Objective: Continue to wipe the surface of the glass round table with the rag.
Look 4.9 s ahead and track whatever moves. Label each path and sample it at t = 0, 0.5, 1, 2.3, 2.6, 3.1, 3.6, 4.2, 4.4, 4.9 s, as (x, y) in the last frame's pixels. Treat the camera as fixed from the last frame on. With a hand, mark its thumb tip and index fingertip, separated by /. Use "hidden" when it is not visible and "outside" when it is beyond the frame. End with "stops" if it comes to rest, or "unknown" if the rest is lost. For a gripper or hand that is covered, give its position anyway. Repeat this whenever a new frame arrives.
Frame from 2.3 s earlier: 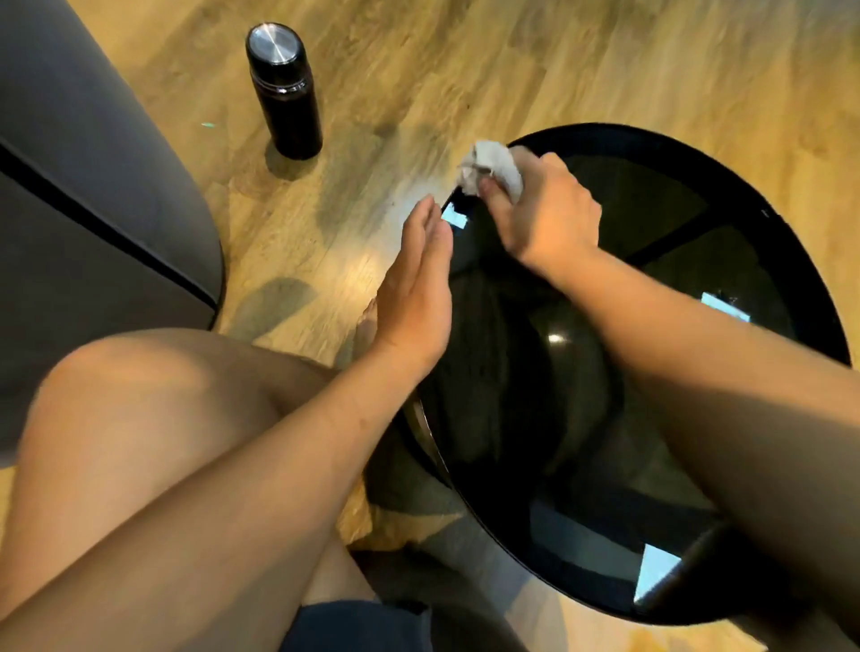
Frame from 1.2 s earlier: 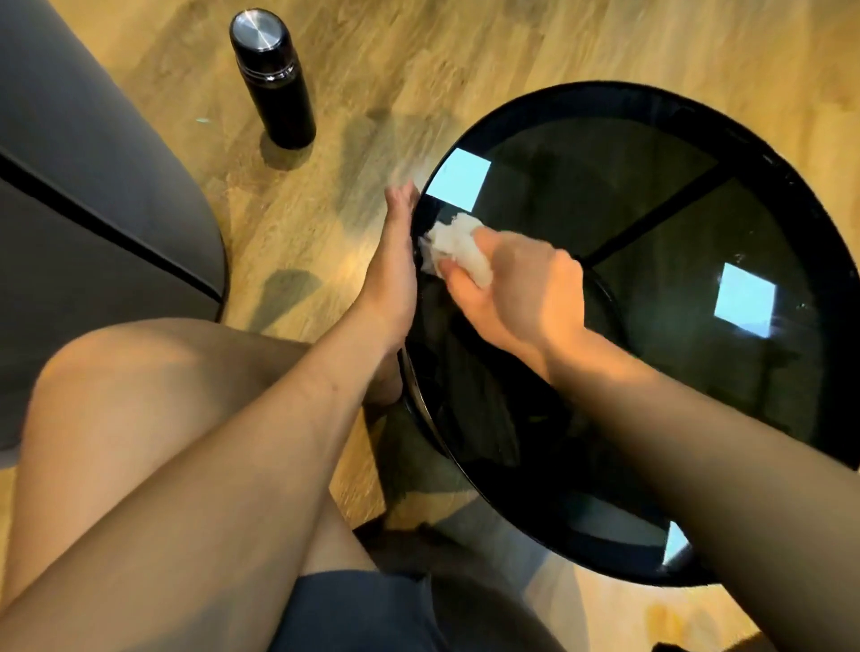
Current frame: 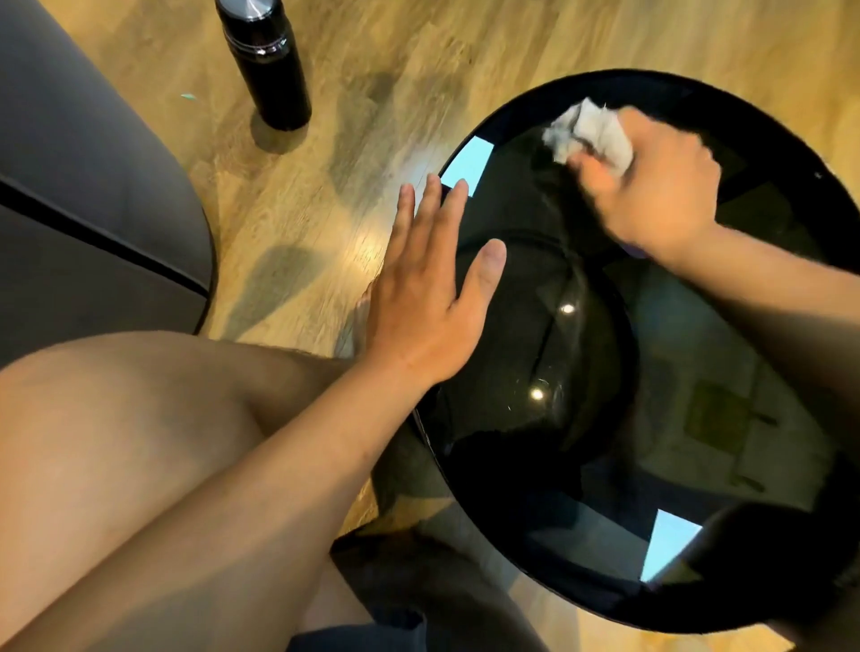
white cloth rag: (594, 134) (564, 293) (675, 152) (731, 124) (762, 141) (665, 461) (797, 109) (671, 541) (739, 359) (827, 125)
left hand: (491, 241)/(458, 180) (530, 263)/(506, 186) (545, 289)/(528, 211) (582, 343)/(569, 272) (585, 340)/(572, 273) (586, 349)/(572, 277) (570, 349)/(565, 281) (585, 349)/(570, 275) (583, 349)/(575, 278) (568, 345)/(569, 282)
right hand: (578, 151)/(606, 131) (543, 344)/(561, 326) (670, 153)/(694, 142) (725, 137)/(740, 161) (742, 147)/(753, 166) (682, 466)/(694, 436) (788, 125)/(794, 163) (693, 596)/(700, 561) (733, 377)/(760, 370) (809, 150)/(807, 184)

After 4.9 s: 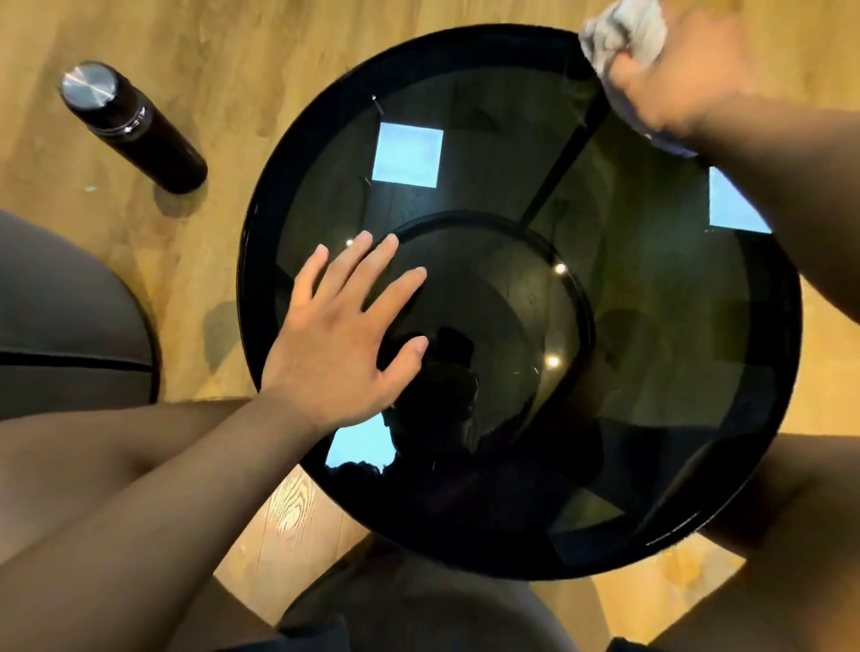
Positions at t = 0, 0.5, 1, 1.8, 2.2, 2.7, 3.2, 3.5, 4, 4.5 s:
white cloth rag: (626, 36) (561, 499) (578, 215) (723, 118) (575, 462) (547, 212) (583, 36) (501, 367) (549, 182) (564, 15)
right hand: (614, 67)/(639, 98) (567, 555)/(582, 523) (564, 229)/(593, 215) (714, 151)/(730, 154) (561, 507)/(596, 493) (532, 225)/(568, 216) (512, 73)/(565, 95) (489, 405)/(519, 393) (534, 181)/(572, 176) (550, 18)/(591, 30)

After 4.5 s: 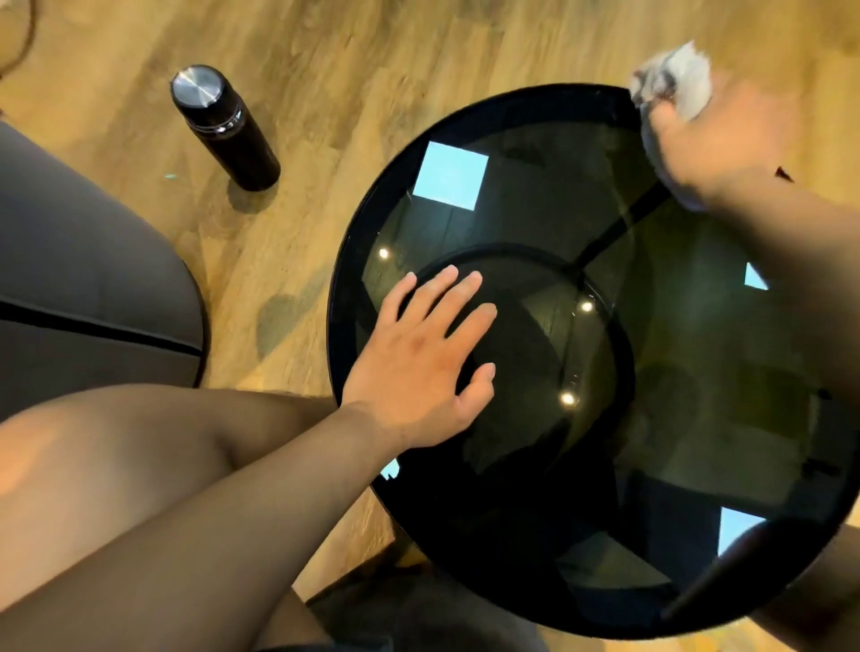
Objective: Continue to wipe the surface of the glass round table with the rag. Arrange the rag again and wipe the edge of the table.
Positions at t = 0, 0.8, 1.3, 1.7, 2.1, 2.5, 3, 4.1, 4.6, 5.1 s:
white cloth rag: (676, 85) (736, 408) (495, 180) (542, 515) (788, 187) (382, 127) (627, 569) (665, 515) (610, 540) (619, 635)
left hand: (485, 367)/(480, 309) (399, 314)/(382, 253) (397, 299)/(378, 229) (391, 269)/(355, 211) (379, 269)/(355, 211) (368, 263)/(340, 208) (350, 253)/(335, 217) (367, 286)/(334, 251) (303, 326)/(342, 361) (621, 617)/(609, 574)
right hand: (665, 88)/(697, 100) (729, 435)/(752, 427) (465, 198)/(498, 198) (581, 545)/(587, 512) (763, 186)/(790, 207) (383, 153)/(403, 148) (649, 632)/(632, 562) (703, 550)/(707, 525) (600, 560)/(614, 546) (676, 646)/(582, 570)

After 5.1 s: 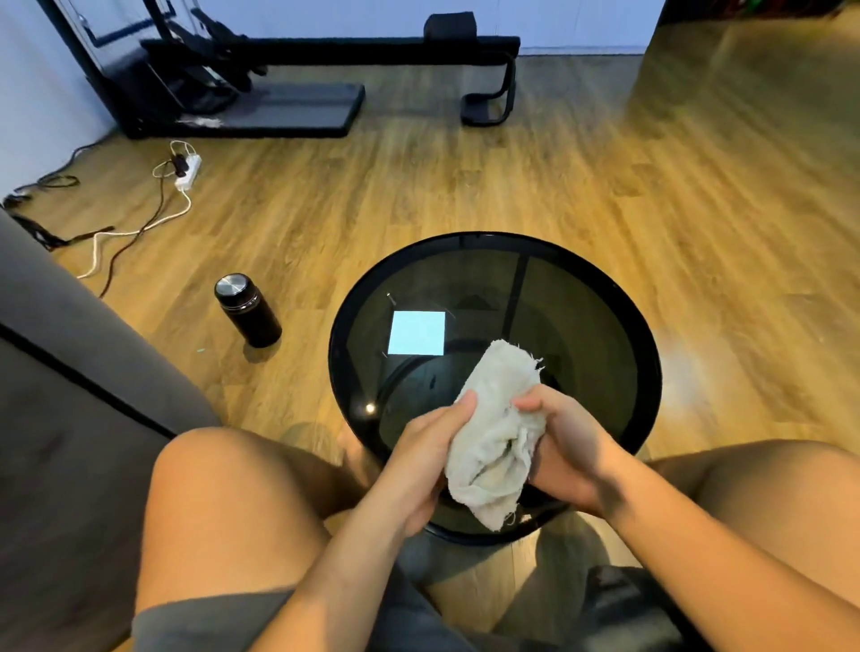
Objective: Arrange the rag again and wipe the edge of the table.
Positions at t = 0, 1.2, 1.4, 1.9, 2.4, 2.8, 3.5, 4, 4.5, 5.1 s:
white cloth rag: (493, 433) (498, 447) (496, 448) (495, 448) (503, 445) (505, 446) (503, 437) (510, 433) (516, 443) (536, 398)
left hand: (477, 404)/(489, 417) (520, 458)/(504, 412) (498, 435)/(498, 412) (487, 421)/(485, 408) (502, 449)/(490, 408) (492, 439)/(490, 410) (415, 416)/(413, 397) (417, 450)/(424, 410) (409, 437)/(431, 432) (468, 408)/(463, 427)
right hand: (509, 415)/(472, 412) (489, 455)/(483, 430) (497, 445)/(485, 425) (489, 448)/(491, 410) (497, 440)/(501, 405) (503, 432)/(502, 403) (581, 423)/(590, 372) (606, 434)/(596, 413) (627, 446)/(620, 439) (600, 351)/(620, 359)

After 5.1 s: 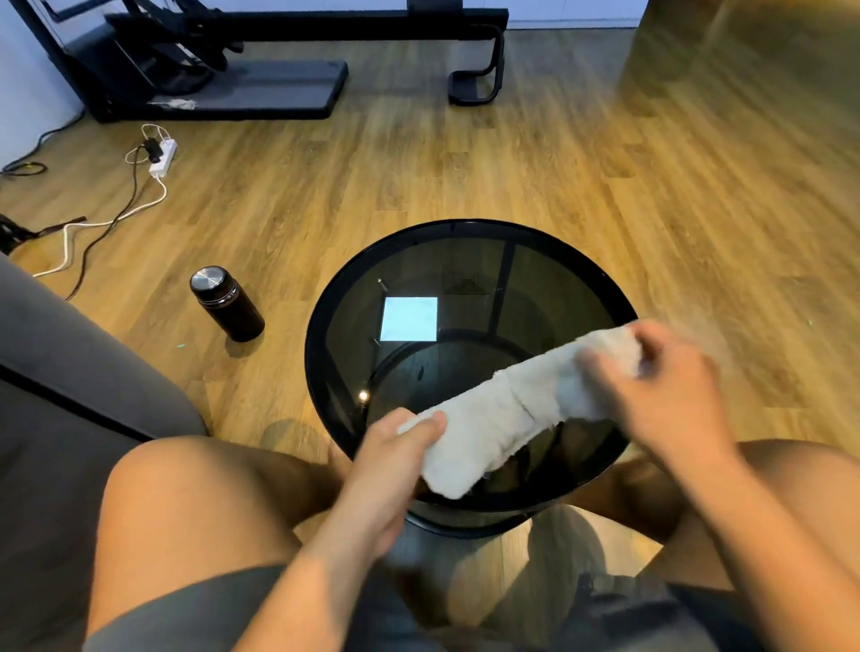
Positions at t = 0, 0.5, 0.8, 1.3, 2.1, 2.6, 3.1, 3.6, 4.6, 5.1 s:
white cloth rag: (517, 405) (511, 396) (670, 397) (641, 320) (590, 264) (338, 259) (346, 246) (409, 448) (857, 316) (795, 386)
left hand: (446, 415)/(441, 435) (546, 455)/(549, 420) (527, 414)/(509, 359) (513, 362)/(501, 326) (516, 373)/(504, 334) (501, 364)/(501, 320) (282, 316)/(302, 325) (332, 370)/(335, 353) (720, 363)/(708, 353) (773, 389)/(762, 371)
right hand: (584, 354)/(605, 362) (518, 398)/(522, 380) (669, 373)/(678, 381) (627, 295)/(626, 302) (543, 232)/(555, 249) (287, 307)/(306, 303) (289, 298)/(326, 294) (459, 530)/(444, 527) outside/(843, 283) (826, 383)/(830, 384)

